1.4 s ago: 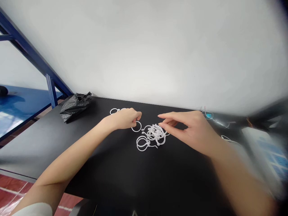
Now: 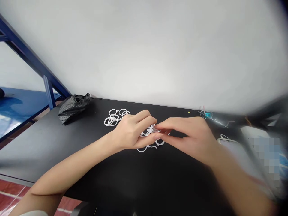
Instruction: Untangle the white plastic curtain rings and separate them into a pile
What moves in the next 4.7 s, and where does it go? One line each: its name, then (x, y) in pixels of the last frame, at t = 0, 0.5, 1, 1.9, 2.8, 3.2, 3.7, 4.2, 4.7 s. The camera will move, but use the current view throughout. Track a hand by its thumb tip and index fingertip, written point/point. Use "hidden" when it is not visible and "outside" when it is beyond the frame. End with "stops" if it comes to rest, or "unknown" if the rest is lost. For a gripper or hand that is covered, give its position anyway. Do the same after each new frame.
white plastic curtain ring: (152, 129) (134, 120) (125, 116) hidden hidden hidden hidden hidden hidden
white plastic curtain ring: (141, 143) (141, 143) (141, 143) (141, 143) (143, 130) (146, 127) (150, 126) (148, 129) (124, 120)
left hand: (162, 135)/(158, 125) (141, 143)/(148, 140) (130, 116)/(127, 115) (140, 131)/(140, 128) (143, 125)/(146, 128) (144, 122)/(146, 124) (160, 139)/(153, 123) (153, 130)/(146, 126) (118, 120)/(123, 117)
right hand: (159, 134)/(156, 134) (156, 150)/(148, 154) (160, 129)/(157, 122) (160, 127)/(154, 125) (157, 136)/(154, 128) (158, 129)/(155, 129) (158, 126)/(156, 128) (156, 128)/(153, 130) (159, 125)/(156, 124)

